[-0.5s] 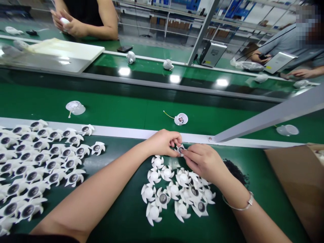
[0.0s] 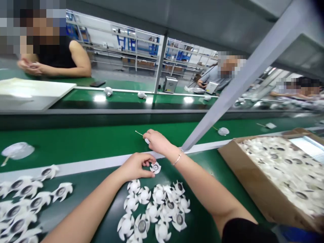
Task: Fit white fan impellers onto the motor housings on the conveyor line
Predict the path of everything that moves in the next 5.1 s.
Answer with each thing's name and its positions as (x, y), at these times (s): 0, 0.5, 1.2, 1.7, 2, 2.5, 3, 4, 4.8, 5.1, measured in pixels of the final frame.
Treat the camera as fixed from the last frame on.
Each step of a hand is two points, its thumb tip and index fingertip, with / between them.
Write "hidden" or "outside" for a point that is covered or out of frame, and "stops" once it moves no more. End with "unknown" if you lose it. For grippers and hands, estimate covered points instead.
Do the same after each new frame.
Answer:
white motor housing with wire: (148, 140) (165, 159) (156, 162) (170, 138) stops
white fan impeller: (134, 186) (134, 186) (134, 186) (138, 183) (145, 171) (153, 167) (150, 169) (147, 169) (148, 173) (148, 173)
white motor housing with wire: (223, 132) (223, 132) (223, 132) (223, 132) (223, 132) (223, 132) (223, 132) (223, 132) (165, 164) (151, 167)
left hand: (154, 176)/(156, 164) (154, 159)/(152, 157) (155, 163)/(155, 158) (134, 189)/(143, 183) (143, 175)/(148, 171) (150, 174)/(155, 173) (149, 176)/(154, 164) (149, 177)/(152, 163) (147, 160)/(148, 153) (147, 159)/(148, 153)
right hand: (151, 143)/(144, 138) (165, 157)/(165, 155) (157, 171)/(155, 168) (188, 152)/(187, 146) (202, 179)/(200, 183) (198, 182)/(196, 183) (168, 171)/(167, 174) (153, 172)/(151, 170) (164, 163)/(164, 154) (155, 170)/(156, 162)

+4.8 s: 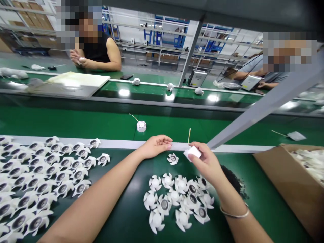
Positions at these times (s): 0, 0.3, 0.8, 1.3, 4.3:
white motor housing with wire: (193, 153) (180, 152) (176, 156) (185, 152) (140, 124)
left hand: (173, 147)/(172, 141) (173, 146)/(173, 142) (176, 154)/(175, 147) (171, 141)/(169, 137) (173, 169)/(175, 160)
right hand: (190, 153)/(189, 145) (180, 157)/(181, 150) (176, 162)/(173, 159) (186, 152)/(180, 144) (253, 232)/(249, 225)

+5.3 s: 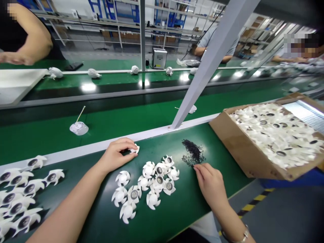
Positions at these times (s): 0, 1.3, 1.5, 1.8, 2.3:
white fan impeller: (135, 149) (138, 155) (138, 156) (137, 157) (138, 153)
left hand: (138, 154)/(138, 152) (134, 161)/(131, 144) (134, 161)/(131, 144) (134, 161)/(131, 144) (133, 160)/(134, 142)
right hand: (196, 168)/(194, 167) (136, 152)/(137, 156) (136, 153)/(136, 156) (137, 156)/(135, 158) (159, 121)/(153, 113)

